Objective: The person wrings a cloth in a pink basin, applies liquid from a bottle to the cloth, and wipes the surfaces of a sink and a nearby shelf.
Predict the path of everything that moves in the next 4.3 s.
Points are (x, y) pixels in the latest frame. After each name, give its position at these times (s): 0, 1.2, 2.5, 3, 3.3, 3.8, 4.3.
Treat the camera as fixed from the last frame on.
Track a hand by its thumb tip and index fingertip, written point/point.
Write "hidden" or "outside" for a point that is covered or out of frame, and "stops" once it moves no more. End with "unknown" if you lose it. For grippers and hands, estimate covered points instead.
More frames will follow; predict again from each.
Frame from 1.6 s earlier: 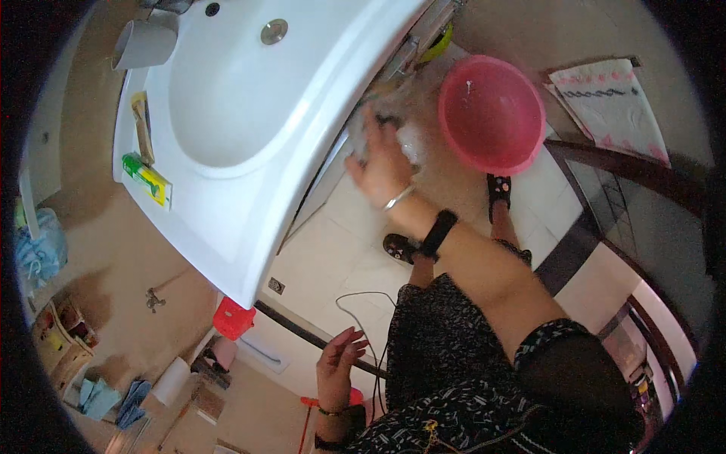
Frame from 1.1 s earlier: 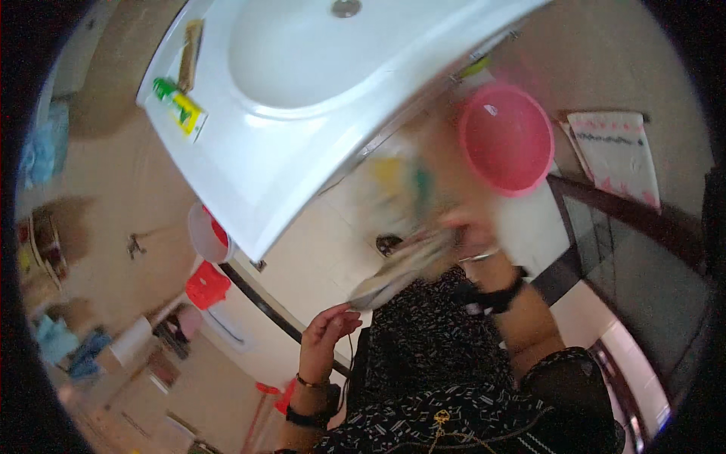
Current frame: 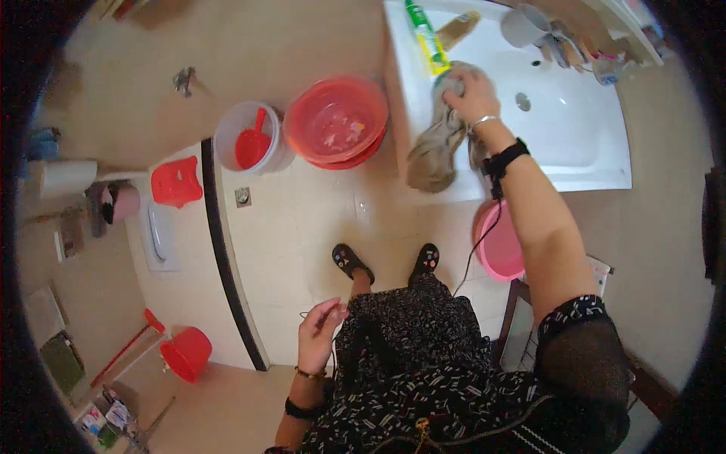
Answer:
grey-beige cleaning cloth: (442, 134) (401, 80) (420, 143) (393, 125) (385, 73) (395, 173) (388, 136)
left hand: (335, 311)/(339, 300) (402, 73)/(389, 58) (426, 155)/(416, 141) (399, 135)/(389, 129) (380, 76)/(383, 78) (404, 175)/(396, 173) (399, 145)/(384, 139)
right hand: (449, 100)/(454, 78) (492, 194)/(499, 172) (506, 209)/(514, 185) unknown

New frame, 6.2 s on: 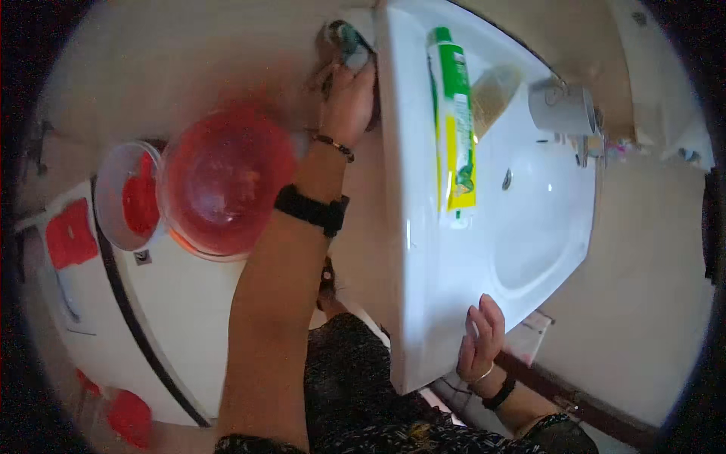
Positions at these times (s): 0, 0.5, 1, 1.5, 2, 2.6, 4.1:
grey-beige cleaning cloth: (349, 51) (346, 352) (389, 70) (392, 379) (507, 389) (542, 186) (455, 71)
green and yellow toothpaste tube: (456, 125) (456, 125) (456, 125) (456, 125) (456, 125) (413, 75) (411, 444)
gold cosmetic tube: (495, 98) (495, 98) (495, 98) (495, 98) (495, 98) (479, 90) (409, 381)
left hand: (368, 64)/(372, 64) (335, 323)/(336, 301) (371, 117)/(365, 80) (389, 398)/(389, 375) (495, 415)/(482, 370) (466, 122)/(448, 88) (396, 412)/(399, 421)
right hand: (472, 334)/(474, 310) (474, 324)/(480, 304) (486, 337)/(484, 328) (470, 339)/(461, 319) (541, 361)/(510, 369) (566, 194)/(544, 160) (424, 77)/(431, 54)

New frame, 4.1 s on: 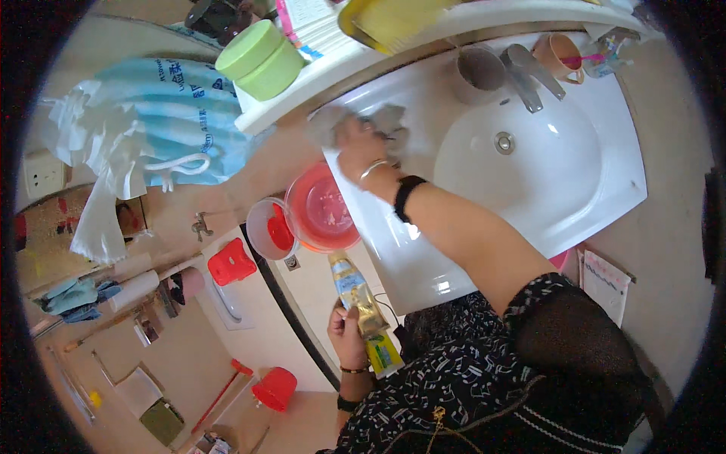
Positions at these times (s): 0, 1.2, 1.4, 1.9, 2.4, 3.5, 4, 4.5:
grey-beige cleaning cloth: (361, 127) (439, 233) (469, 262) (444, 275) (508, 329) (494, 210) (576, 94) (556, 65)
green and yellow toothpaste tube: (378, 344) (367, 181) (375, 169) stops
gold cosmetic tube: (355, 293) (385, 145) (404, 147) stops
peach cup with pink toothbrush: (559, 57) (559, 57) (559, 57) (559, 57) (559, 57) (559, 57) (556, 51) (554, 144)
left hand: (353, 310)/(354, 316) (372, 161)/(358, 156) (377, 162)/(377, 154) (418, 231)/(414, 208) (448, 259)/(440, 232) (528, 96)/(486, 65) (565, 97)/(549, 57) (545, 187)/(539, 177)
right hand: (352, 139)/(353, 119) (450, 253)/(444, 234) (477, 279)/(470, 262) (445, 291)/(448, 253) (420, 329)/(431, 302) (509, 221)/(509, 207) (581, 119)/(586, 97) (544, 75)/(549, 51)

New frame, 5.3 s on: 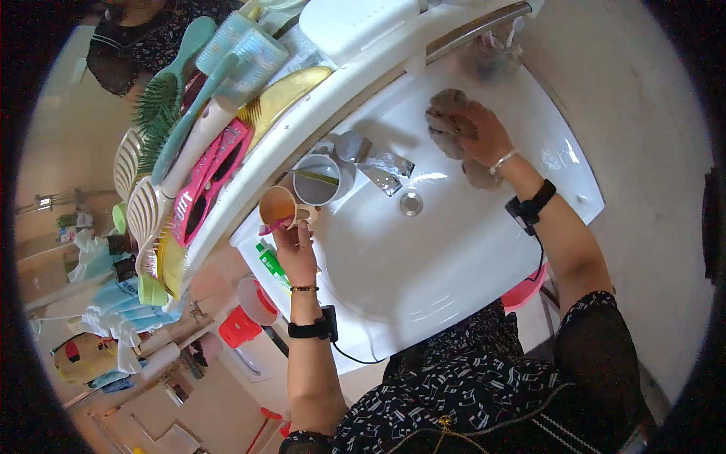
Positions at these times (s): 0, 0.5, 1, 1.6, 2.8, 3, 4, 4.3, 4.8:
grey-beige cleaning cloth: (454, 128) (432, 99) (391, 133) (536, 162) (489, 101) (492, 94) (488, 99) (480, 113) (438, 90)
glass mug holding toothbrushes: (495, 54) (495, 54) (495, 54) (493, 57) (437, 231) (440, 236) (442, 241) (416, 243) (428, 260)
left hand: (302, 225)/(294, 223) (306, 236)/(277, 224) (365, 258)/(366, 245) (501, 82)/(454, 43) (449, 258)/(422, 219) (446, 267)/(418, 223) (453, 271)/(425, 227) (417, 279)/(389, 244) (431, 290)/(408, 255)
right hand: (458, 139)/(445, 117) (429, 118)/(405, 93) (405, 165)/(399, 140) (532, 172)/(535, 144) (474, 89)/(461, 69) (483, 48)/(484, 32) (453, 98)/(448, 90) (463, 112)/(451, 94) (375, 102)/(367, 86)

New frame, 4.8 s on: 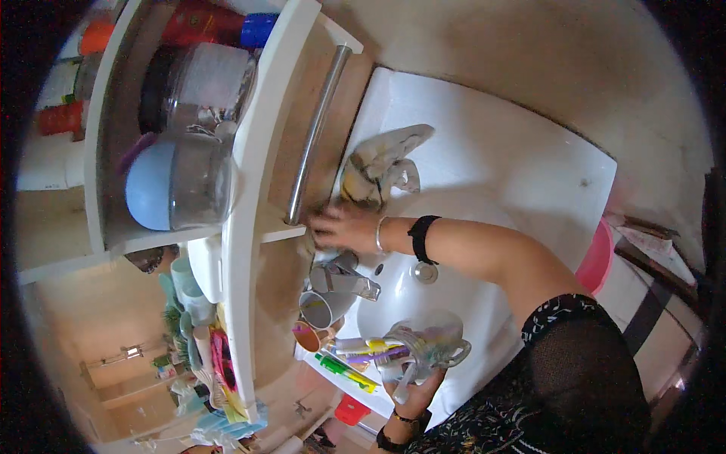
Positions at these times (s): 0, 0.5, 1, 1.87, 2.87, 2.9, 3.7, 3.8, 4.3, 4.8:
grey-beige cleaning cloth: (369, 176) (343, 101) (351, 163) (333, 65) (382, 187) (410, 176) (492, 247) (490, 253) (413, 323) (293, 345)
glass mug holding toothbrushes: (422, 346) (405, 366) (406, 354) (417, 285) (387, 251) (382, 250) (388, 132) (386, 134) (396, 135) (396, 135)
left hand: (445, 364)/(413, 340) (421, 378)/(409, 364) (431, 367)/(403, 345) (440, 309)/(407, 290) (417, 263)/(368, 246) (418, 260)/(369, 243) (411, 145)/(351, 148) (412, 148)/(348, 151) (428, 359)/(442, 341) (287, 368)/(308, 363)
right hand: (327, 221)/(313, 210) (307, 108)/(308, 79) (305, 196)/(298, 190) (353, 102)/(309, 59) (400, 177)/(358, 161) (428, 168)/(394, 145) (531, 250)/(505, 210) (528, 261)/(505, 228) (432, 325)/(409, 316) (254, 251)/(260, 214)

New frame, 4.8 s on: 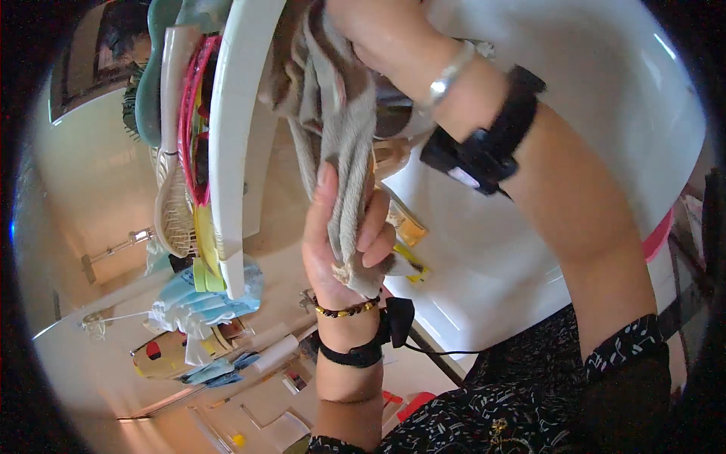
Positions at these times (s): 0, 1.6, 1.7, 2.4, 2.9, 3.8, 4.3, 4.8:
grey-beige cleaning cloth: (335, 131) (293, 272) (293, 282) (306, 187) (310, 333) (349, 363) (354, 368) (353, 372)
left hand: (310, 178)/(356, 170) (298, 312)/(314, 310) (299, 323)/(313, 321) (303, 243)/(319, 234) (295, 350)/(316, 331) (338, 379)/(343, 355) (344, 385)/(349, 361) (338, 391)/(345, 364)
right hand: outside (269, 149)/(268, 92) (266, 174)/(263, 121) (276, 44)/outside (293, 314)/(273, 299) (237, 81)/(264, 25) unknown

